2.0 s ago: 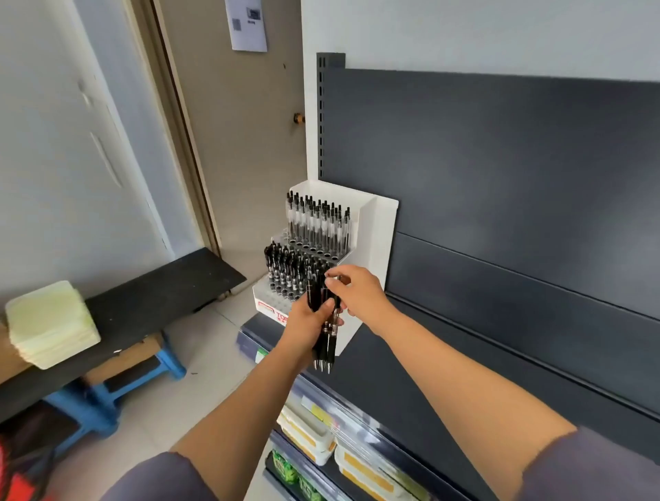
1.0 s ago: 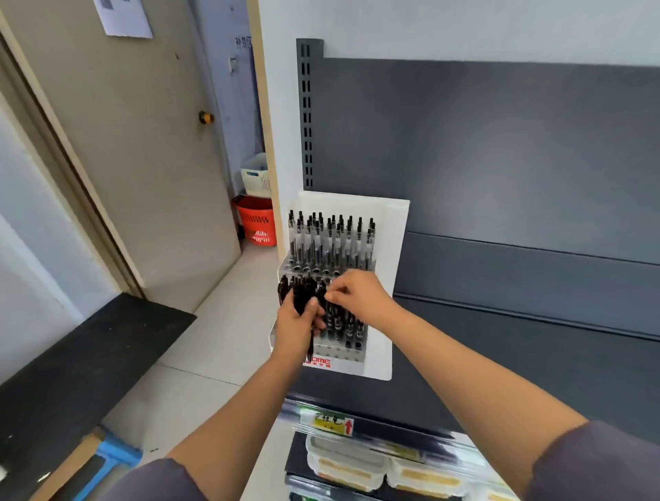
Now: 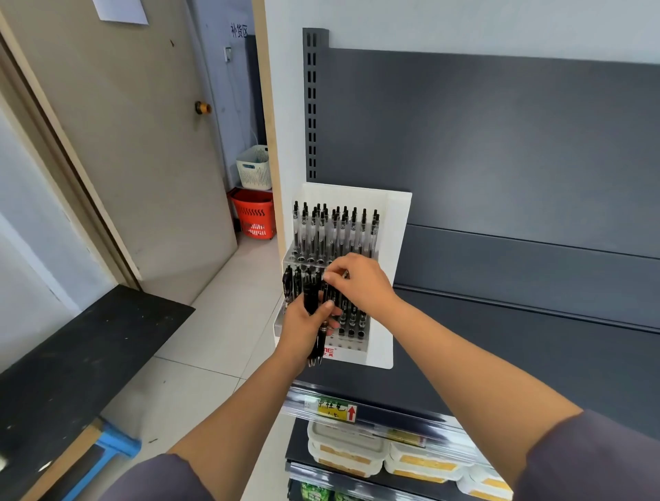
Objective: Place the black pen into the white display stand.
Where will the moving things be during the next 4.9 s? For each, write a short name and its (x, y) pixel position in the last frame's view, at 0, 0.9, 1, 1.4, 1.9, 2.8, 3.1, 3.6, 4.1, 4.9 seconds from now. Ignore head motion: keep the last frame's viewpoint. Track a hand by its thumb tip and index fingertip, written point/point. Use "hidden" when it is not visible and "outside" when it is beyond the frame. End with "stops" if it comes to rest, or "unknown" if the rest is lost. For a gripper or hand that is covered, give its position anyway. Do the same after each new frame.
bunch of black pens: (312, 318) (293, 312) (291, 312) (299, 308) (299, 304) (284, 312) (285, 316) (302, 327) (316, 292) hidden
left hand: (329, 300)/(329, 294) (306, 297)/(310, 305) (305, 301)/(307, 295) (314, 297)/(312, 289) (316, 290)/(320, 289) (301, 305)/(297, 304) (288, 300)/(294, 302) (302, 298)/(313, 295) (295, 287)/(301, 271) (327, 281)/(333, 268)
right hand: (323, 271)/(322, 277) (325, 283)/(334, 282) (326, 284)/(333, 282) (319, 267)/(322, 273) (320, 263)/(323, 271) (321, 279)/(321, 277) (323, 282)/(325, 279) (308, 278)/(302, 275) (317, 253)/(315, 256) (340, 280)/(341, 266)

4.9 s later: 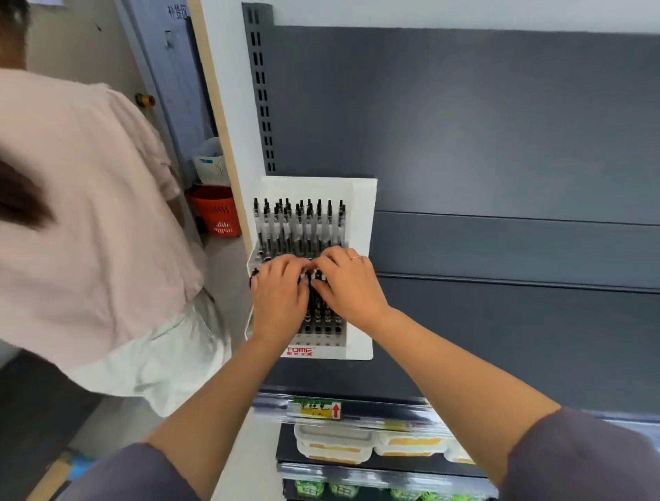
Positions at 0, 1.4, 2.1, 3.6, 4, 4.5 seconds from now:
bunch of black pens: hidden outside outside (583, 367) (436, 345) (286, 352)
black pen: hidden hidden hidden (570, 334) (454, 317) (312, 300)
left hand: (300, 280)/(305, 266) outside outside (578, 349)/(582, 354) (442, 336)/(423, 330) (291, 334)/(288, 343)
right hand: (314, 278)/(313, 263) outside outside (578, 335)/(561, 318) (444, 284)/(456, 288) (304, 272)/(298, 270)

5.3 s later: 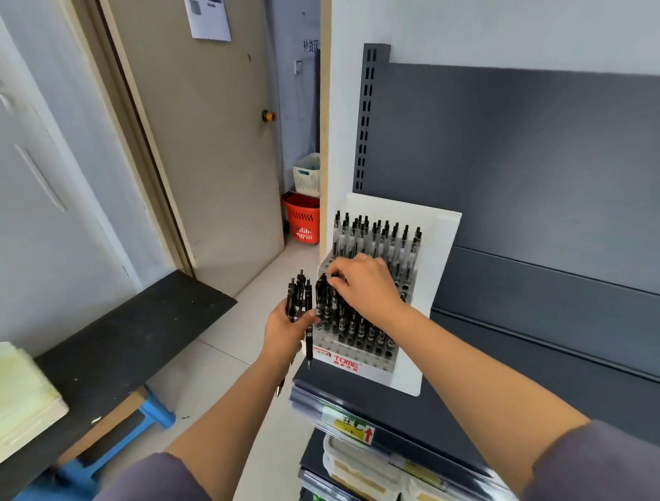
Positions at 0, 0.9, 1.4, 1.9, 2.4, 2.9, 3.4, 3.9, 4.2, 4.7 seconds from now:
bunch of black pens: (298, 312) (293, 305) (284, 304) (284, 308) (288, 308) (289, 298) (275, 289) (282, 296) (280, 302) (287, 303)
black pen: hidden hidden hidden hidden hidden (301, 312) (308, 290) (308, 300) (313, 306) hidden
left hand: (314, 309)/(309, 305) (317, 295)/(316, 289) (308, 290)/(310, 288) (302, 299)/(306, 296) (302, 296)/(307, 288) (307, 290)/(310, 286) (292, 286)/(298, 282) (293, 290)/(297, 291) (289, 297)/(293, 294) (305, 295)/(309, 290)
right hand: (329, 273)/(327, 268) (322, 270)/(319, 274) (328, 263)/(324, 267) (327, 276)/(325, 281) (324, 281)/(322, 276) (312, 273)/(312, 276) (315, 258)/(314, 258) (310, 267)/(308, 268) (317, 280)/(314, 281) (312, 267)/(312, 265)

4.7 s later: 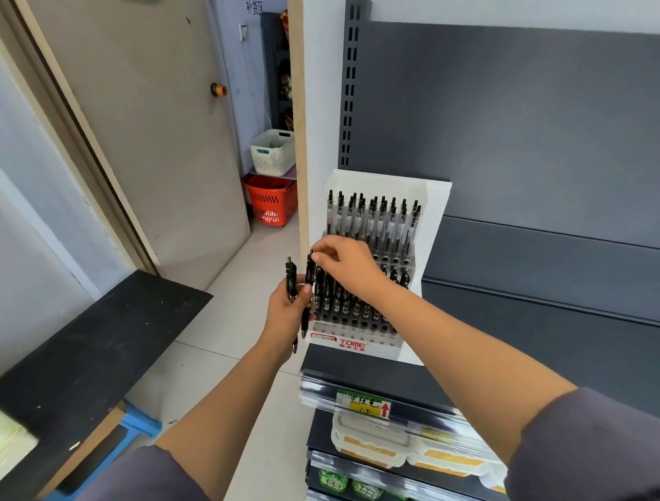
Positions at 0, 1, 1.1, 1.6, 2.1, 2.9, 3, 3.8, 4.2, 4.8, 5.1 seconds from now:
bunch of black pens: (292, 294) (373, 297) (373, 296) (387, 301) (395, 301) (385, 303) hidden hidden hidden hidden hidden
black pen: (307, 292) (405, 294) (404, 294) (403, 309) hidden hidden hidden hidden hidden hidden hidden
left hand: (309, 284)/(311, 278) (388, 294)/(378, 287) (382, 291)/(379, 290) (387, 306)/(389, 297) (390, 302)/(395, 292) (375, 312)/(377, 301) (376, 306)/(375, 298) outside outside outside outside
right hand: (313, 253)/(311, 251) (411, 260)/(408, 263) (410, 261)/(408, 263) (405, 288)/(405, 288) (401, 283)/(398, 286) (387, 282)/(387, 281) (387, 285)/(387, 282) outside outside outside outside

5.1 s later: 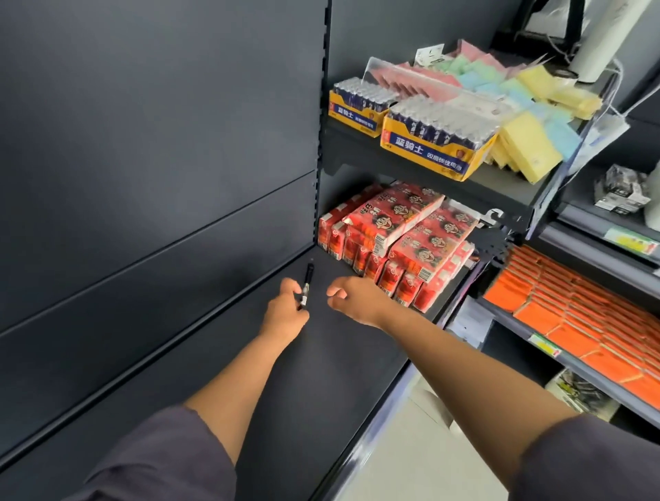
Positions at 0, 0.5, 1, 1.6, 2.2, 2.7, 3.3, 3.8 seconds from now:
black pen: (306, 288) (292, 378) outside hidden hidden hidden hidden hidden
left hand: (297, 313)/(298, 295) (281, 390)/(299, 399) outside unknown
right hand: (330, 298)/(329, 293) (296, 363)/(304, 381) outside unknown

